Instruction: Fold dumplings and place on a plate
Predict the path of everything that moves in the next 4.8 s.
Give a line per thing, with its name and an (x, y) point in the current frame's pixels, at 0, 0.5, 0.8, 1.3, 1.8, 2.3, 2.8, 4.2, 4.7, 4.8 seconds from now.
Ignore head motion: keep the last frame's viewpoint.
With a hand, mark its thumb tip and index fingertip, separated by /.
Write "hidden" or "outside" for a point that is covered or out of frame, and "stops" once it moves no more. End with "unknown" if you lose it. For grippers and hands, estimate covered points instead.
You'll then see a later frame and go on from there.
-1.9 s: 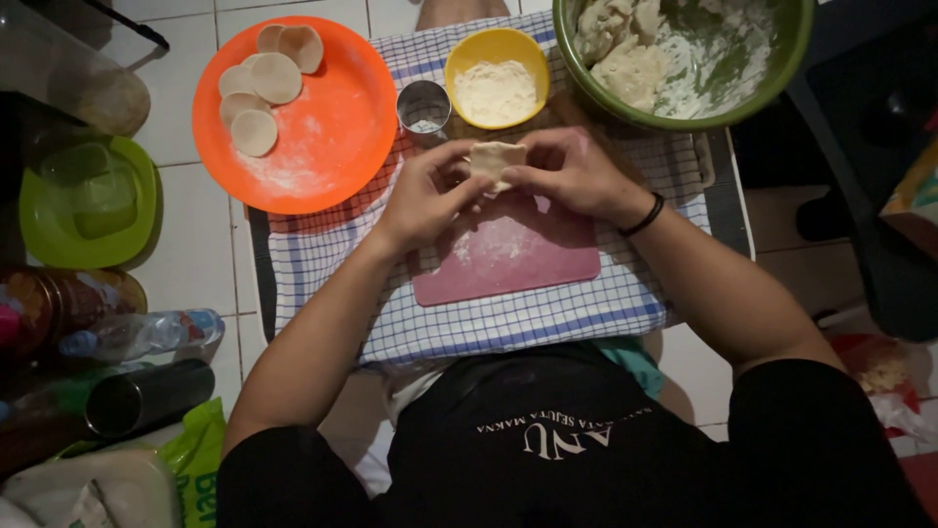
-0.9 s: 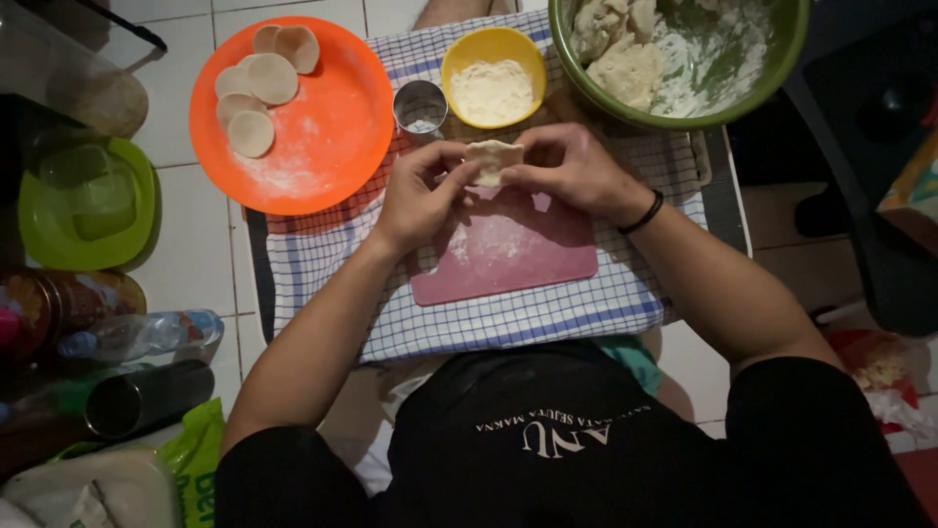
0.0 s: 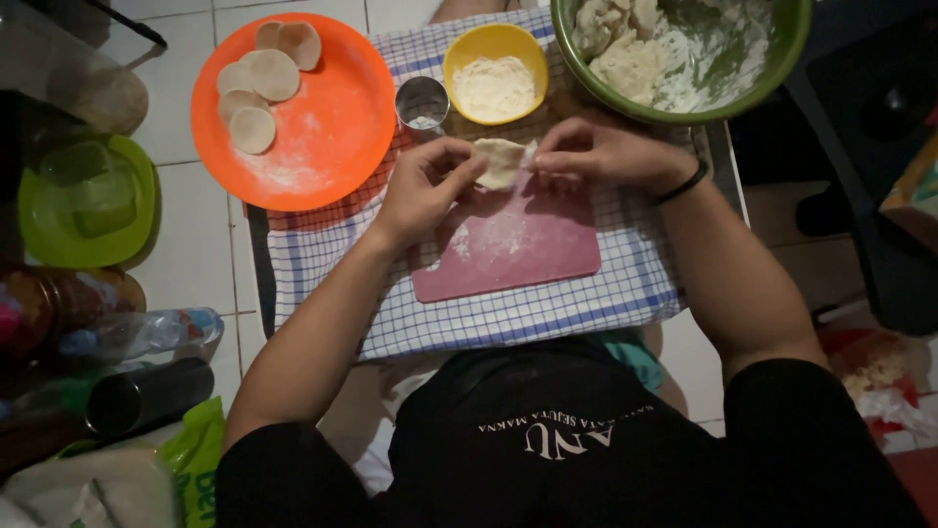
round dumpling wrapper: (500, 161) (493, 164) (496, 165) (491, 157) (490, 182) (493, 189) (500, 194) (497, 181) stops
left hand: (482, 151)/(484, 146) (484, 160)/(486, 151) (485, 160)/(487, 155) (462, 138)/(468, 137) (487, 167)/(481, 172) (489, 163)/(492, 169) (492, 164)/(497, 172) (493, 169)/(492, 161) (496, 177)/(490, 180) (493, 174)/(493, 173)
right hand: (532, 167)/(530, 171) (495, 169)/(497, 147) (499, 170)/(502, 159) (492, 165)/(496, 162) (490, 190)/(499, 189) (495, 189)/(517, 211) (498, 179)/(528, 206) (487, 195)/(514, 210) stops

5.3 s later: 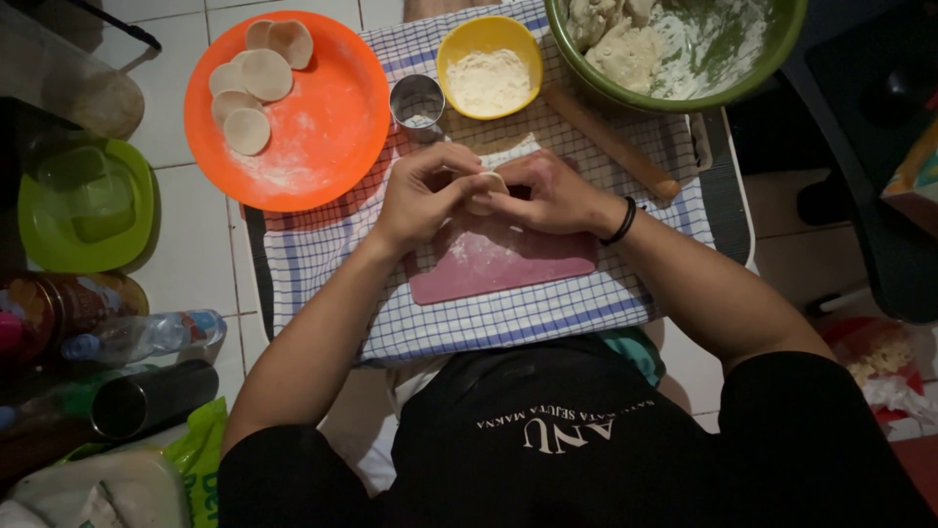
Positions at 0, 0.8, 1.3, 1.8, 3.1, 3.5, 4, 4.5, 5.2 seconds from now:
round dumpling wrapper: (488, 189) (486, 164) (481, 160) (483, 157) (488, 172) (477, 157) (483, 153) stops
left hand: (488, 181)/(484, 171) (484, 174)/(479, 134) (476, 163)/(469, 141) (480, 163)/(477, 143) (487, 172)/(482, 151) (474, 160)/(463, 139) (488, 178)/(473, 131) (472, 145)/(472, 130) (481, 158)/(478, 142)
right hand: (475, 199)/(506, 211) (483, 172)/(509, 196) (487, 160)/(498, 173) (489, 163)/(498, 174) (485, 162)/(493, 170) (482, 203)/(471, 126) (486, 163)/(487, 138) (481, 160)/(484, 150) (481, 164)/(483, 156)

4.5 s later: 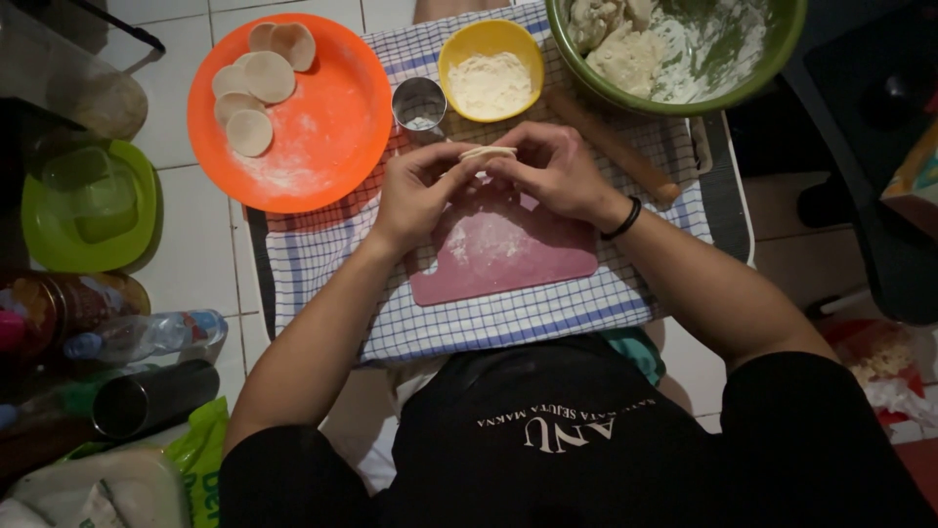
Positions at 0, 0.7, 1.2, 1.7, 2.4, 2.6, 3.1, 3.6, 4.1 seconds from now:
round dumpling wrapper: (488, 154) (489, 158) (484, 155) (472, 164) (486, 167) (484, 173) (475, 160) stops
left hand: (474, 147)/(475, 132) (484, 160)/(480, 144) (476, 153)/(475, 143) (485, 170)/(477, 147) (477, 157)/(477, 155) (481, 163)/(481, 167) (477, 160)/(472, 137) (491, 178)/(486, 143) (486, 169)/(479, 133)
right hand: (484, 162)/(486, 152) (484, 165)/(486, 158) (489, 156)/(489, 156) (490, 156)/(488, 159) (484, 171)/(486, 161) (486, 176)/(492, 170) (488, 161)/(494, 158) (488, 164)/(493, 166) (481, 183)/(486, 168)

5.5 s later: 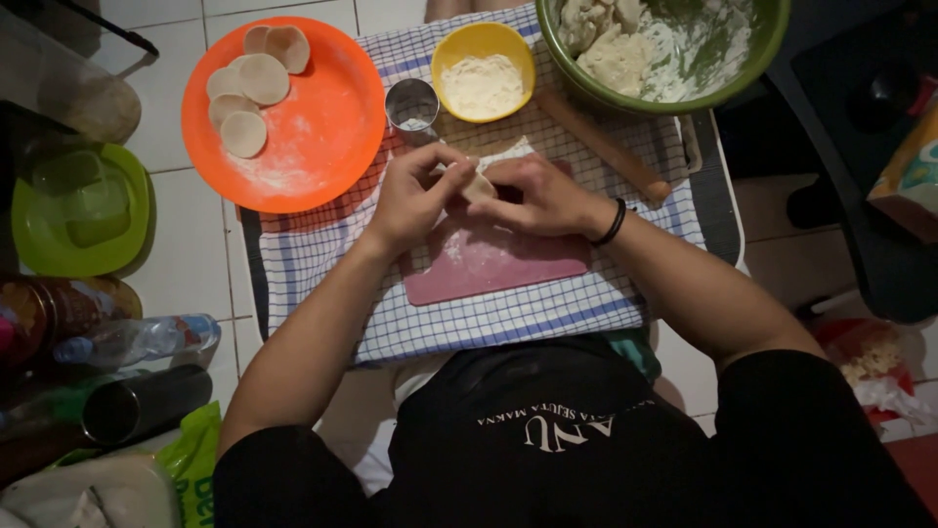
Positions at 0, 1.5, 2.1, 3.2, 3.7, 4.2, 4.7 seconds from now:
round dumpling wrapper: (476, 185) (457, 145) (465, 161) (469, 161) (471, 170) (464, 171) (463, 180)
left hand: (468, 157)/(472, 158) (469, 160)/(466, 128) (470, 172)/(475, 144) (473, 169)/(478, 142) (484, 190)/(481, 153) (484, 184)/(479, 154) (480, 188)/(482, 167)
right hand: (467, 206)/(493, 208) (486, 156)/(477, 174) (476, 173)/(468, 175) (473, 171)/(479, 183) (484, 167)/(478, 189) (482, 155)/(481, 178) (472, 178)/(472, 187)

